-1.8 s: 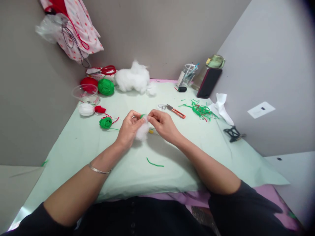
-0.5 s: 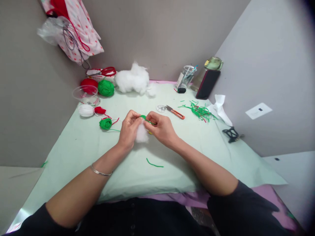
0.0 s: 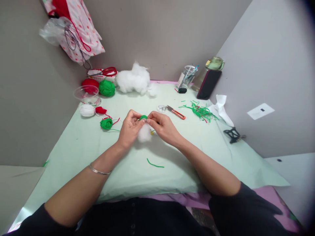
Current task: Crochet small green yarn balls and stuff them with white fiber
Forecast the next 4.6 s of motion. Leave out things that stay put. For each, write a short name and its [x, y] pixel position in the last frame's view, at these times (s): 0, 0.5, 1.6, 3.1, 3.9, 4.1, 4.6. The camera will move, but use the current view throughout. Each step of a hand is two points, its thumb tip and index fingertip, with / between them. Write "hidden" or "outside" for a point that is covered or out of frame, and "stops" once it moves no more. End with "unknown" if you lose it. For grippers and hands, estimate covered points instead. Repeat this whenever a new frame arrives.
green crochet piece with white stuffing: [144, 121] [146, 120] [144, 120] [130, 112] [135, 116] stops
yellow-handled crochet hook: [152, 133] hidden hidden [150, 121] [152, 127] [153, 126] [144, 121]
left hand: [149, 119]/[140, 118] [145, 117]/[142, 119] [147, 120]/[143, 117] [133, 109]/[133, 107] [138, 116]/[134, 115] stops
right hand: [147, 120]/[150, 125] [149, 121]/[152, 125] [142, 117]/[151, 126] [153, 125]/[150, 124] [143, 120]/[138, 124] [143, 118]/[143, 123] [143, 120]/[141, 130]

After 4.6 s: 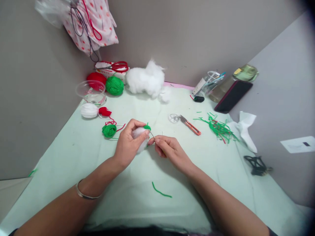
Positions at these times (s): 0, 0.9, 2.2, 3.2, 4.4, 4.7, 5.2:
green crochet piece with white stuffing: [146, 129] [148, 131] [148, 131] [147, 131] [156, 133] [153, 135] [151, 134]
yellow-handled crochet hook: [156, 140] [166, 143] [168, 153] [164, 153] [169, 136] [167, 136] [172, 152]
left hand: [149, 131]/[145, 128] [152, 133]/[147, 131] [151, 129]/[150, 125] [151, 130]/[147, 126] [158, 134]/[157, 131] [158, 135]/[156, 132] [154, 134]/[156, 128]
right hand: [155, 138]/[150, 149] [158, 138]/[157, 144] [157, 136]/[153, 145] [154, 140]/[153, 149] [158, 133]/[158, 130] [157, 134]/[156, 132] [162, 136]/[154, 143]

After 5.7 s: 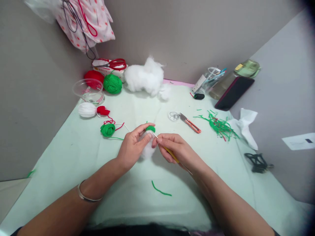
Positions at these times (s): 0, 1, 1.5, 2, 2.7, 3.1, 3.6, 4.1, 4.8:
green crochet piece with white stuffing: [150, 132] [151, 136] [149, 132] [147, 130] [149, 129] [151, 130] [154, 133] [157, 134] [153, 135]
yellow-handled crochet hook: [171, 153] [155, 142] [167, 151] [173, 154] [168, 130] [166, 126] stops
left hand: [154, 133]/[155, 126] [153, 134]/[156, 135] [150, 131]/[153, 128] [149, 128]/[152, 124] [150, 127]/[152, 122] [151, 131]/[151, 124] [153, 133]/[153, 127] [156, 135]/[157, 130] [155, 135]/[150, 133]
right hand: [156, 138]/[154, 148] [155, 149]/[154, 156] [155, 142]/[155, 151] [158, 137]/[155, 148] [164, 132]/[161, 122] [158, 138]/[158, 145] [167, 130]/[169, 130] [161, 136]/[162, 143] [158, 135]/[163, 146]

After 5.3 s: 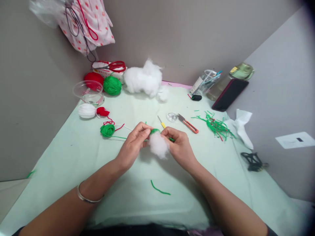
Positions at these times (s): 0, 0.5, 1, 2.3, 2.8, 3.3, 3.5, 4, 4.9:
left hand: [152, 128]/[152, 134] [158, 135]/[150, 132] [158, 135]/[155, 133] [156, 135]/[153, 131] [157, 135]/[155, 131] [155, 133]/[154, 133] [157, 134]/[156, 132] stops
right hand: [158, 134]/[163, 143] [157, 137]/[158, 145] [159, 137]/[164, 145] [157, 135]/[161, 146] [158, 136]/[163, 144] [157, 140]/[161, 146] [159, 138]/[165, 144] [157, 142]/[162, 148] [156, 138]/[159, 146]

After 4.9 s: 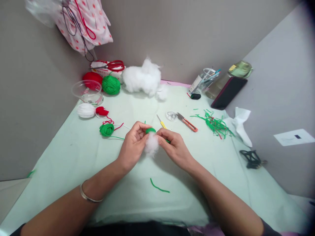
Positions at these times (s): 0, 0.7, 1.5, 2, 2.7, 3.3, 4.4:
green crochet piece with white stuffing: [151, 134] [150, 133] [144, 132] [139, 129] [148, 133] [149, 132] [155, 132]
small tuft of white fiber: hidden hidden [151, 171] [184, 80] [171, 98] stops
small green yarn ball: [107, 129] [107, 129] [107, 129] [114, 137] stops
left hand: [155, 134]/[150, 130] [154, 134]/[150, 130] [150, 131]/[142, 128] [142, 123]/[137, 125] [152, 129]/[147, 130] [152, 131]/[149, 129] [151, 128]/[154, 128]
right hand: [155, 137]/[157, 144] [155, 138]/[157, 145] [146, 170]/[152, 172] [201, 82]/[189, 87] [162, 132]/[154, 132] [170, 128]/[169, 131] [158, 133]/[162, 141]

